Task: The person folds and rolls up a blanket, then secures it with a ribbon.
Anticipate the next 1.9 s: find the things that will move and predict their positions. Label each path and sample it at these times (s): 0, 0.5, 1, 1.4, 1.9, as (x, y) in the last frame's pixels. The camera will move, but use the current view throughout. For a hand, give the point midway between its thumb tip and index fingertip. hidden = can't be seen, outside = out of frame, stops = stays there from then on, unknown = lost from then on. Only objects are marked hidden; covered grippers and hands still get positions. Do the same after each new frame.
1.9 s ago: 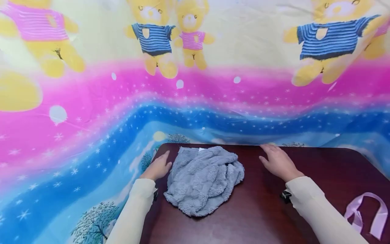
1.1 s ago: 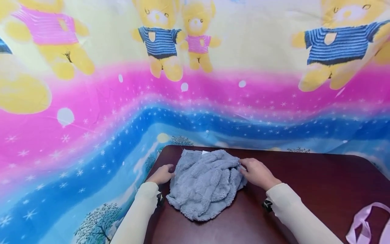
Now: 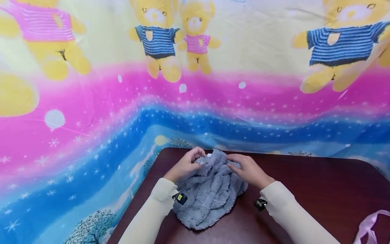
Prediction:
gray fluffy blanket: (207, 190) (209, 197) (208, 194) (212, 188) (219, 182)
left hand: (204, 163) (211, 180) (207, 180) (195, 182) (185, 185)
right hand: (228, 162) (221, 172) (229, 179) (249, 161) (267, 146)

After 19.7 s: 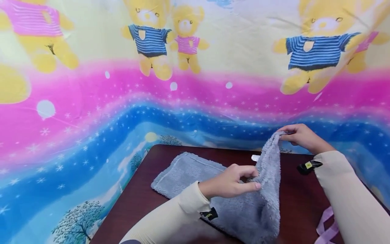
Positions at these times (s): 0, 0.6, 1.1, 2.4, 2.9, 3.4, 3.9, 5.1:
gray fluffy blanket: (241, 203) (225, 188) (215, 182) (199, 186) stops
left hand: (260, 186) (213, 170) (192, 163) (170, 169) (164, 174) (159, 179) (159, 174) (157, 181)
right hand: (279, 136) (250, 127) (228, 129) (203, 146) (198, 149) (195, 155) (216, 162) (236, 173)

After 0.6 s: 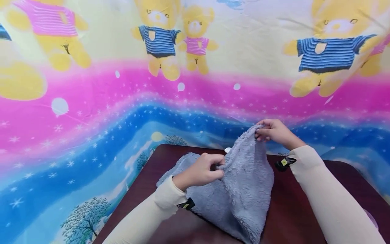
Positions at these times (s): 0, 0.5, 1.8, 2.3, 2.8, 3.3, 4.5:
gray fluffy blanket: (232, 190) (221, 184) (205, 187) stops
left hand: (220, 171) (199, 164) (177, 168) (170, 174) (165, 178) (165, 174) (162, 181)
right hand: (257, 130) (235, 130) (209, 147) (204, 149) (201, 155) (222, 164) (242, 175)

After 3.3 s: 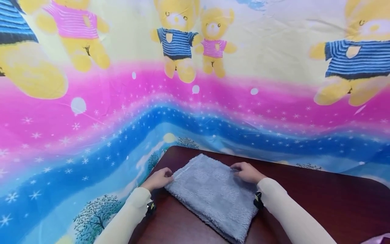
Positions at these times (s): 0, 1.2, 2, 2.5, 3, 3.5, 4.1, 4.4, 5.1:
gray fluffy blanket: (213, 195) (215, 195) (219, 196) (220, 196) (224, 200) (224, 200) (227, 201) stops
left hand: (175, 177) (172, 183) (173, 183) (172, 184) (180, 179) (182, 181) (188, 176) (193, 174) (195, 178)
right hand: (234, 171) (256, 185) (265, 196) (260, 194) (271, 209) (262, 201) (270, 216) (271, 223) (260, 202)

